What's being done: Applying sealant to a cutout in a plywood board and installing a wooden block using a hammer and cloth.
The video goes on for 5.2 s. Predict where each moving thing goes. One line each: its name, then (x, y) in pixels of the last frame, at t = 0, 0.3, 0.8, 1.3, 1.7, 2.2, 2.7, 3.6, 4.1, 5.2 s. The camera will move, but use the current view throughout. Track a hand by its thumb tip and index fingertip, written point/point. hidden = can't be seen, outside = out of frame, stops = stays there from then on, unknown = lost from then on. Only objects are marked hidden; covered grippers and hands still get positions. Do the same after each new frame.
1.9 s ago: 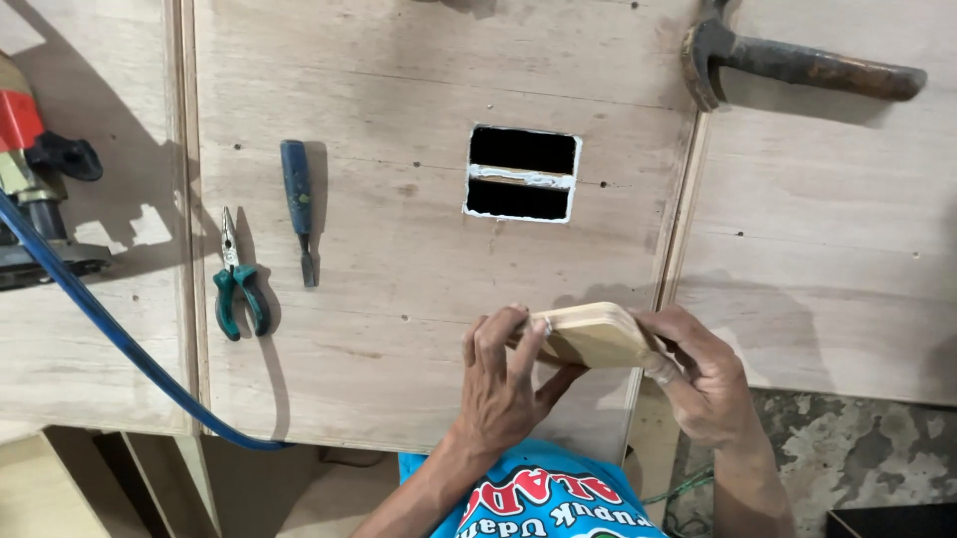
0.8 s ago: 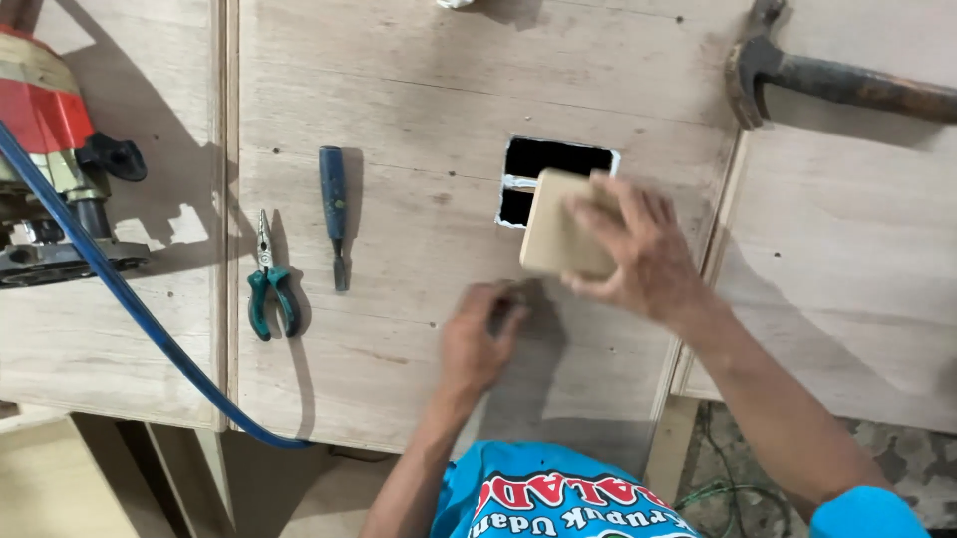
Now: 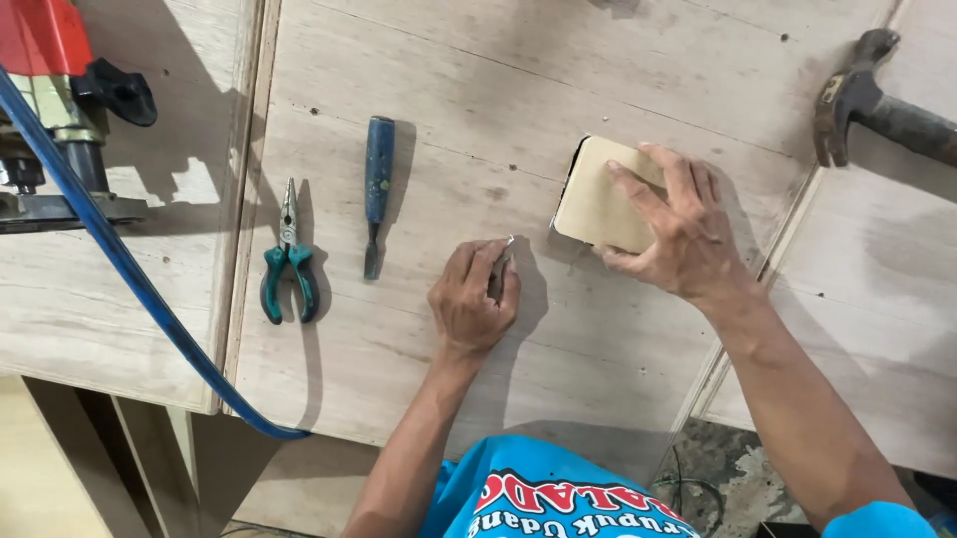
rounded rectangular plywood block: (613, 199) (612, 192) (650, 171) (669, 177) (668, 176) (663, 180) (665, 174) (650, 166) (653, 172) (659, 175)
left hand: (512, 258)/(507, 243) (514, 256)/(507, 239) (590, 264)/(602, 166) (578, 230)/(619, 137) (568, 233)/(607, 134) (579, 229)/(613, 133) (579, 236)/(591, 133) (610, 210)/(619, 147) (607, 209)/(615, 136) (587, 234)/(600, 133)
right hand: (610, 247)/(613, 169) (610, 245)/(611, 165) (620, 256)/(674, 137) (657, 257)/(702, 217) (680, 239)/(704, 212) (697, 251)/(725, 215) (654, 242)/(701, 206) (647, 246)/(703, 198) (644, 250)/(699, 203) (656, 249)/(705, 199)

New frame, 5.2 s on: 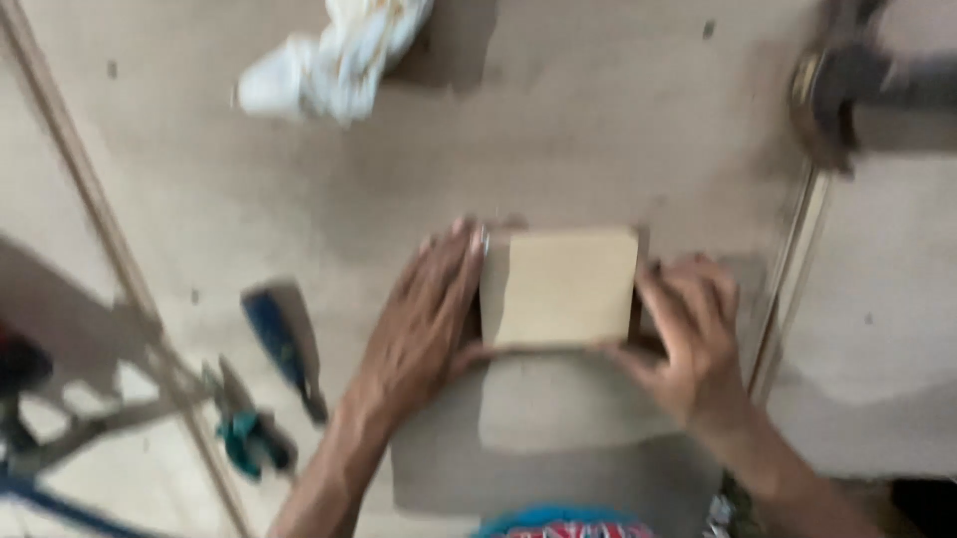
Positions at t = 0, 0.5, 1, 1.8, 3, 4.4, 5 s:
claw hammer: (905, 82) hidden hidden hidden (885, 178) (701, 349) (705, 273)
left hand: (509, 347)/(480, 242) (483, 294)/(474, 245) (507, 295)/(488, 246) (508, 313)/(466, 246) (520, 492)/(492, 461) (545, 249)/(548, 179) (495, 232)/(449, 169)
right hand: (595, 345)/(643, 269) (633, 339)/(634, 285) (602, 344)/(632, 286) (602, 349)/(634, 286) (877, 276)/(909, 246) (712, 490)/(737, 450) (707, 405)/(747, 378)

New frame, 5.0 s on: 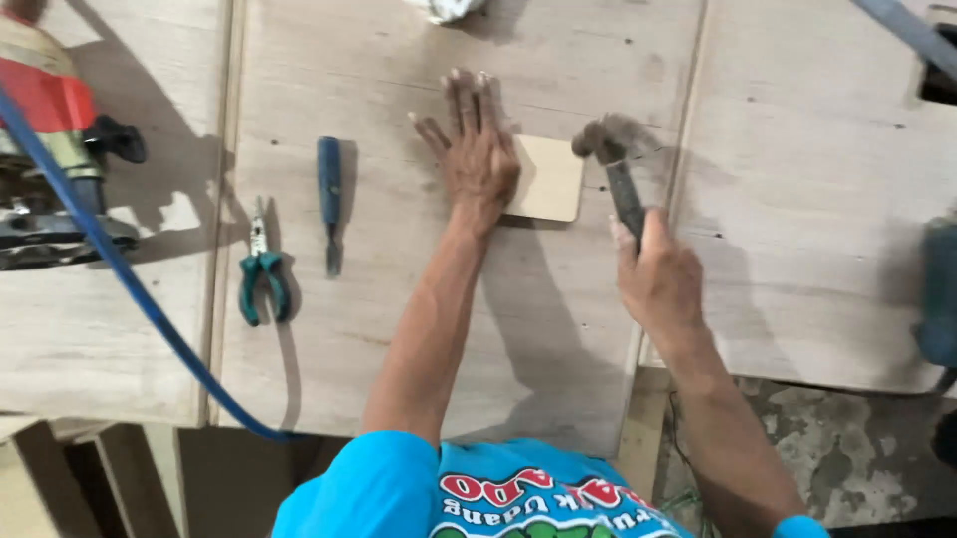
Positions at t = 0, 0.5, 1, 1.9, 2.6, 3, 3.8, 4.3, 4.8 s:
claw hammer: (624, 194) (543, 248) (792, 211) (543, 234) (609, 249) (712, 296) (700, 212) (631, 234) (621, 229)
left hand: (503, 131)/(484, 85) (380, 334)/(368, 298) (393, 352)/(372, 324) (402, 351)/(377, 324) (520, 184)/(524, 133) (529, 173)/(523, 127) (530, 173)/(527, 127) (533, 160)/(519, 118) (539, 217)/(517, 175)
right hand: (624, 240)/(647, 234) (566, 276)/(576, 279) (551, 256)/(573, 257) (552, 282)/(572, 273) (612, 281)/(626, 282) (676, 302)/(720, 318) (692, 256)/(711, 252) (641, 264)/(656, 263) (635, 262)/(642, 266)

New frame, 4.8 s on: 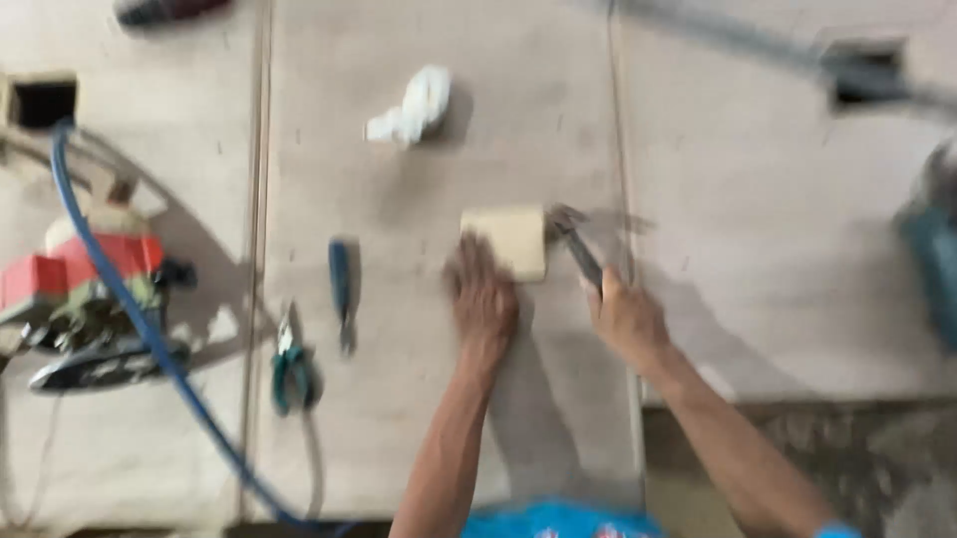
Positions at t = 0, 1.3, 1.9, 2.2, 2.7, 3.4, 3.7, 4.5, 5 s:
claw hammer: (582, 256) (553, 261) (557, 293) (558, 264) (556, 279) (562, 238) (779, 173) (530, 288) (660, 163)
left hand: (507, 259)/(483, 229) (481, 307)/(460, 274) (460, 339)/(436, 306) (479, 333)/(463, 293) (496, 287)/(480, 244) (475, 294)/(462, 251) (455, 306)/(437, 263) (484, 314)/(473, 267) (488, 311)/(472, 263)
right hand: (600, 282)/(609, 285) (570, 296)/(583, 289) (571, 305)/(580, 299) (581, 297)/(592, 300) (580, 307)/(589, 318) (568, 292)/(584, 299) (674, 236)/(695, 237) (565, 304)/(573, 298) (604, 231)/(662, 215)

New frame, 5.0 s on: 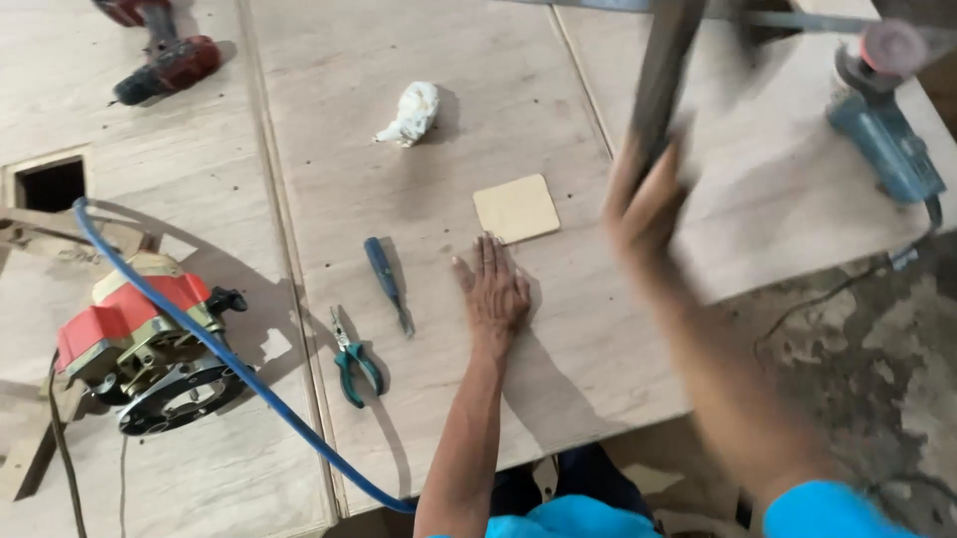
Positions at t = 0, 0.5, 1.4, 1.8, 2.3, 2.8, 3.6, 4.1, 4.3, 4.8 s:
claw hammer: (662, 75) (636, 83) (576, 117) (574, 201) (566, 190) (512, 224) (571, 225) (576, 223) (543, 231) (583, 259)
left hand: (522, 279)/(498, 239) (522, 279)/(498, 241) (525, 281)/(504, 244) (528, 282)/(505, 243) (530, 283)/(505, 243) (537, 283)/(515, 247) (458, 275)/(445, 234) (475, 254)/(484, 206) (476, 251)/(484, 209) (506, 255)/(506, 216)
right hand: (629, 143)/(673, 115) (613, 160)/(628, 151) (577, 166)/(594, 181) (582, 220)/(599, 218) (573, 221)/(587, 230) (534, 229)/(546, 230) (558, 273)/(574, 266) (570, 275)/(583, 262) (565, 282)/(576, 287) (606, 280)/(610, 289)

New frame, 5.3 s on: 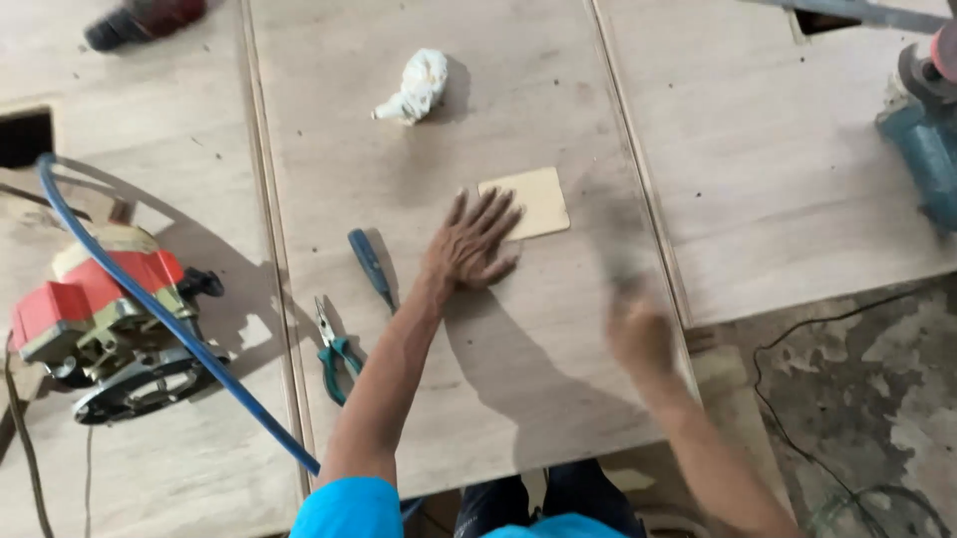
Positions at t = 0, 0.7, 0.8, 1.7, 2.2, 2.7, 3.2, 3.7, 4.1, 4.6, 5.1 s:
claw hammer: (621, 262) (622, 235) (696, 185) (606, 202) (611, 241) (605, 238) (587, 256) (565, 250) (574, 258) (580, 237) (654, 198)
left hand: (513, 255)/(516, 207) (511, 249)/(511, 203) (514, 258)/(508, 203) (517, 271)/(507, 216) (522, 280)/(509, 227) (525, 275)/(508, 218) (521, 289)/(492, 238) (517, 284)/(490, 239) (524, 288)/(495, 243) (524, 298)/(493, 252) (519, 287)/(512, 241)
right hand: (632, 282)/(662, 280) (622, 264)/(627, 270) (679, 242)/(673, 240) (615, 266)/(625, 276) (617, 262)/(627, 275) (610, 267)/(621, 275) (597, 276)/(614, 280) (573, 283)/(594, 278) (583, 287)/(597, 302) (588, 297)/(598, 309) (646, 274)/(666, 250)

